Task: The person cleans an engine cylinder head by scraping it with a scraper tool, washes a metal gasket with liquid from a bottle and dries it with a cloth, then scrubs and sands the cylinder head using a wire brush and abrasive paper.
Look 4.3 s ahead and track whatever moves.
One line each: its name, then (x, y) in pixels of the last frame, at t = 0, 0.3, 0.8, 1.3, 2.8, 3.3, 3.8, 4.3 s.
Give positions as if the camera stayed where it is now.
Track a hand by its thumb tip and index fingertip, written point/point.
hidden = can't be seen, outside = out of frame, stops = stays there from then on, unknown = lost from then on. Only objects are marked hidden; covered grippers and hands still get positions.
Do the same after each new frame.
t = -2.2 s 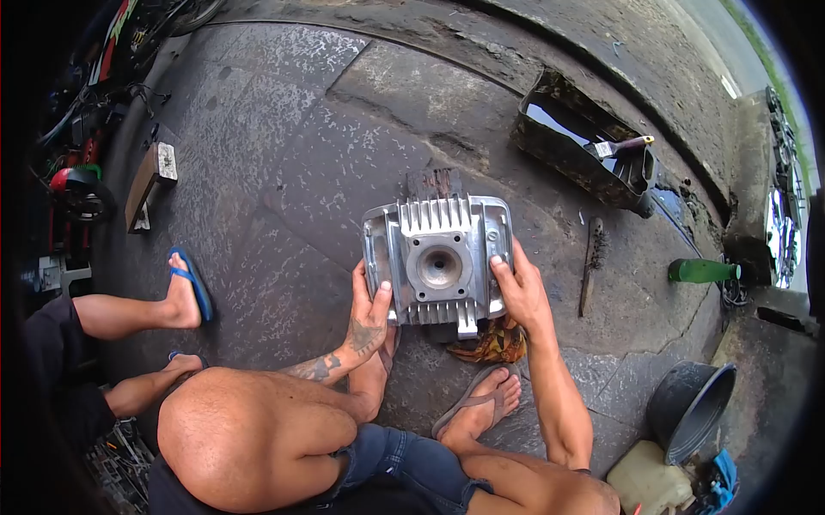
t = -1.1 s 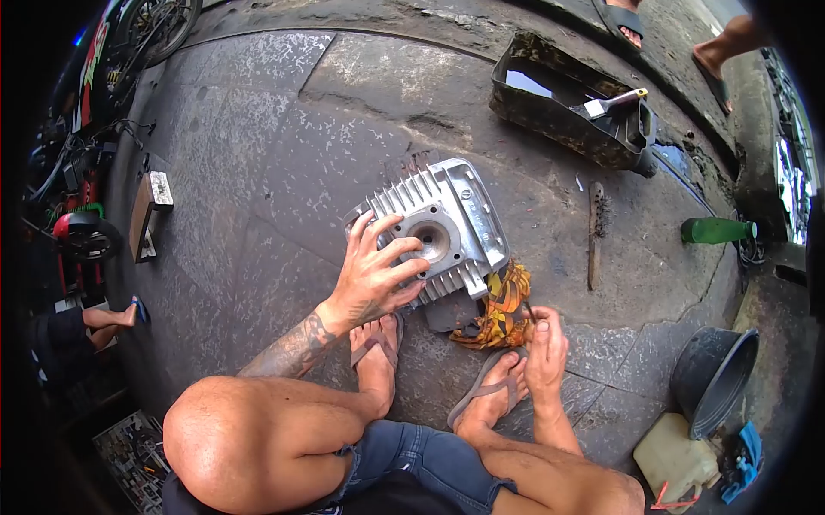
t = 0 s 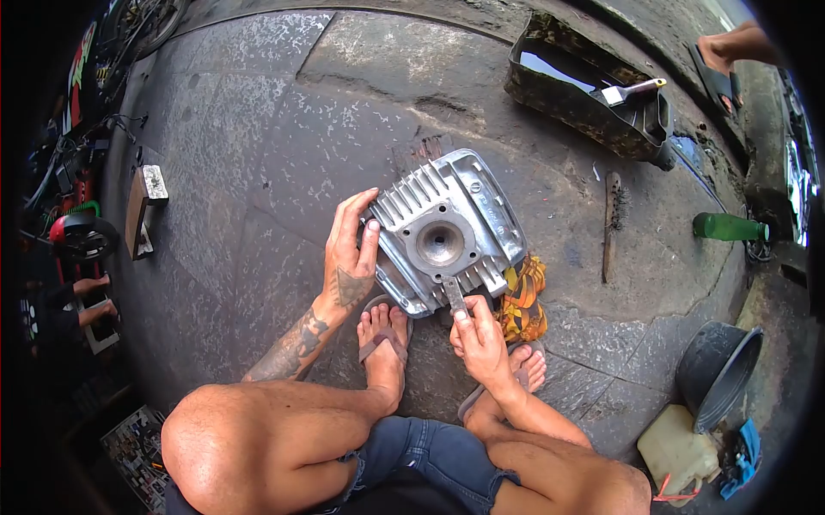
left hand: (375, 221)/(375, 192) (372, 225)/(374, 197) (372, 226)/(374, 195) (373, 226)/(375, 196) (374, 239)/(372, 204) (371, 239)/(368, 205) (371, 241)/(366, 205) (375, 263)/(357, 231)
right hand: (458, 313)/(458, 309) (462, 318)/(463, 319) (462, 319)/(463, 316) (460, 314)/(459, 316) (474, 293)/(478, 311) (471, 296)/(474, 311) (459, 298)/(455, 316) (465, 295)/(460, 315)

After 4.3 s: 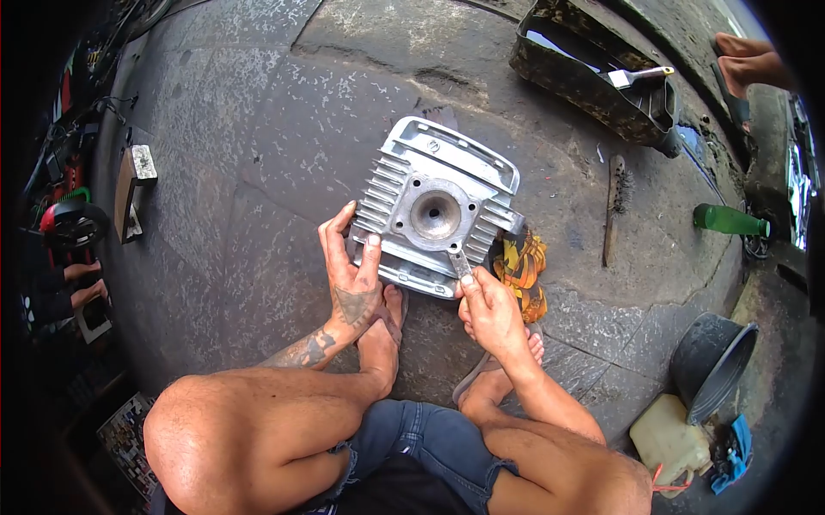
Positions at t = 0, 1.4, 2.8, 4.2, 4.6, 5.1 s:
flat metal scraper blade: (460, 265) (497, 238) (486, 233) (481, 238) (476, 240) (474, 241)
left hand: (370, 238)/(352, 204) (390, 257)/(372, 229) (382, 223)/(371, 197) (371, 231)/(373, 203) (367, 231)/(370, 202) (377, 246)/(372, 217)
right hand: (465, 274)/(460, 295) (510, 252)/(525, 249) (489, 242)/(499, 255) (484, 239)/(490, 262) (475, 246)/(486, 262) (471, 248)/(483, 264)

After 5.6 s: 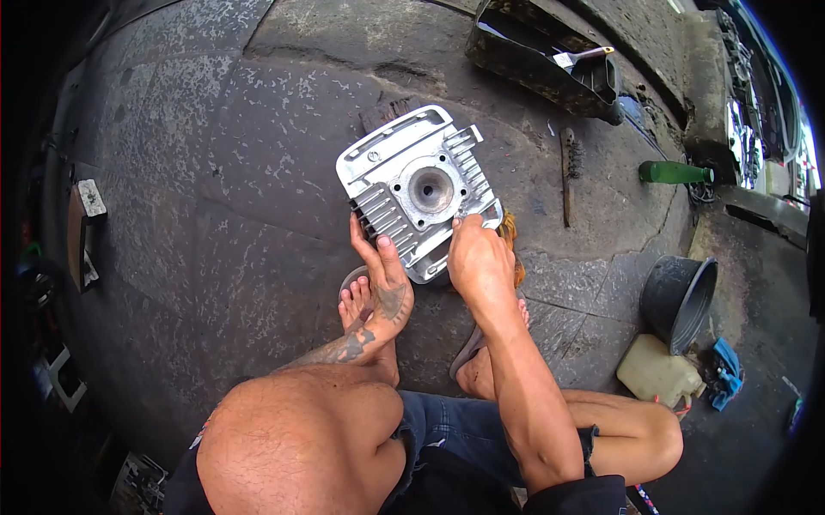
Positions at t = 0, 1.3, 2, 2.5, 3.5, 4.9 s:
flat metal scraper blade: (459, 216) (460, 217) (458, 219) (459, 249) (462, 255) (434, 268)
left hand: (382, 235)/(355, 211) (356, 163)/(360, 161) (357, 164)/(362, 161) (355, 172)/(353, 166) (355, 176)/(353, 170) (341, 191)/(351, 175)
right hand: (461, 221)/(471, 237) (461, 222)/(475, 231) (456, 222)/(472, 233) (457, 224)/(474, 235) (447, 224)/(459, 235) (440, 234)/(447, 250)

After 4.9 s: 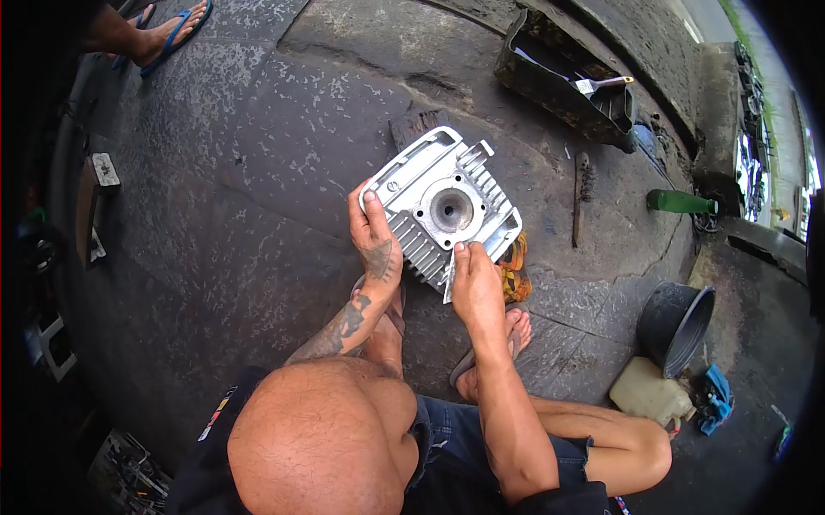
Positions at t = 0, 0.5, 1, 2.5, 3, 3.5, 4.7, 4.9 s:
flat metal scraper blade: (450, 276) (529, 262) (545, 194) (526, 202) (548, 207) hidden (608, 248) (601, 248)
metal ring gasket: hidden hidden hidden (432, 188) (483, 154) (531, 160) (500, 226) (494, 212)
left hand: (369, 193)/(378, 180) (449, 259)/(452, 231) (458, 248)/(455, 227) (437, 204)/(426, 201) (470, 189)/(465, 176) (495, 231)/(532, 201) (474, 157)/(494, 188) (474, 147)/(489, 173)
right hand: (459, 244)/(463, 260) (542, 247)/(538, 259) (543, 200)/(540, 202) (523, 207)/(520, 210) (545, 212)/(546, 207) (551, 181)/(526, 170) (544, 199)/(507, 209) (545, 185)/(507, 196)

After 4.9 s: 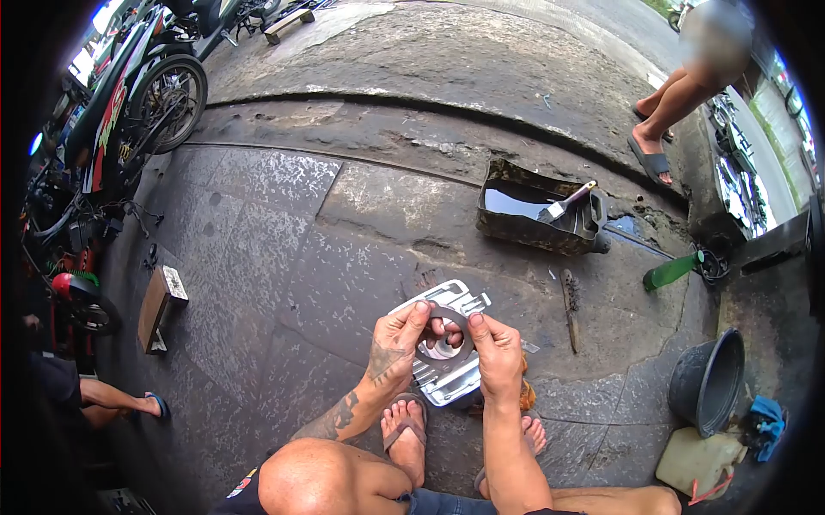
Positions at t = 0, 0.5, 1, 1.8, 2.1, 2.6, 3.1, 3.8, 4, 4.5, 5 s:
metal ring gasket: (443, 337) (437, 325) (445, 303) (443, 325) (447, 347) (460, 303) (523, 249) (523, 176) (527, 140) (529, 182) (545, 170)
green plastic bottle: (672, 272) (672, 272) (672, 272) (672, 272) (672, 272) (672, 272) (672, 272) (672, 272) (672, 272) (672, 272) (628, 210)
left hand: (423, 301)/(441, 314) (410, 290)/(432, 299) (420, 312)/(433, 329) (441, 312)/(448, 315) (451, 325)/(457, 332) (459, 274)/(460, 294) (502, 278)/(527, 258) (526, 147)/(520, 168) (528, 133)/(525, 139) (535, 173)/(535, 181) (547, 168)/(548, 175)
right hand: (472, 315)/(454, 326) (468, 312)/(459, 323) (470, 313)/(465, 335) (473, 304)/(475, 323) (479, 320)/(476, 344) (479, 283)/(486, 297) (541, 257)/(521, 267) (647, 293)/(655, 302) (644, 301)/(652, 305) (659, 278)/(680, 286) (640, 240)/(651, 213)

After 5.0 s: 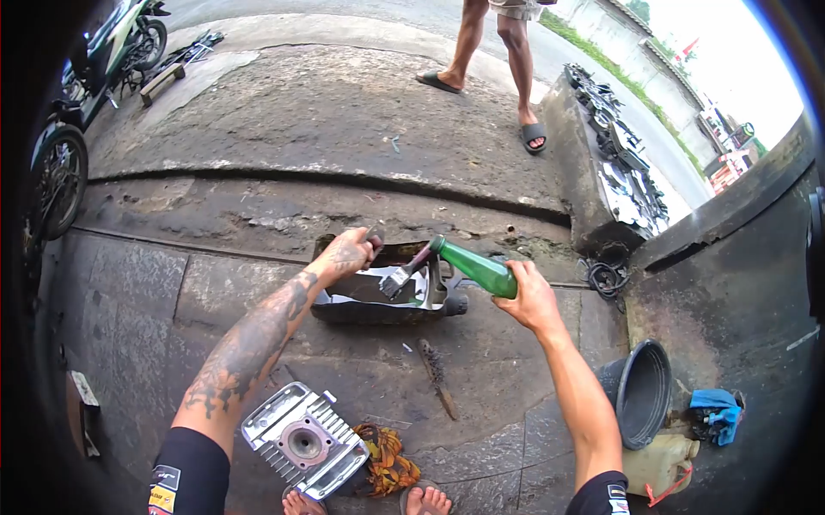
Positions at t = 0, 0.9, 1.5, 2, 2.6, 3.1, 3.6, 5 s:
metal ring gasket: (373, 242) (370, 250) (365, 254) (367, 258) (364, 270) (364, 252) (373, 293) (349, 298)
green plastic bottle: (478, 268) (433, 273) (428, 277) (429, 275) (425, 279) (441, 293) (419, 311) (505, 407)
left hand: (373, 240)/(378, 246) (379, 244)/(371, 251) (356, 236)/(367, 254) (369, 264)/(370, 244) (365, 249)/(364, 257) (356, 248)/(361, 241) (374, 261)/(376, 277) (348, 288)/(350, 307)
right hand: (498, 298)/(508, 264) (468, 299)/(480, 274) (465, 306)/(476, 275) (465, 305)/(476, 272) (463, 305)/(474, 275) (478, 318)/(488, 291) (455, 336)/(463, 294) (374, 480)/(380, 453)

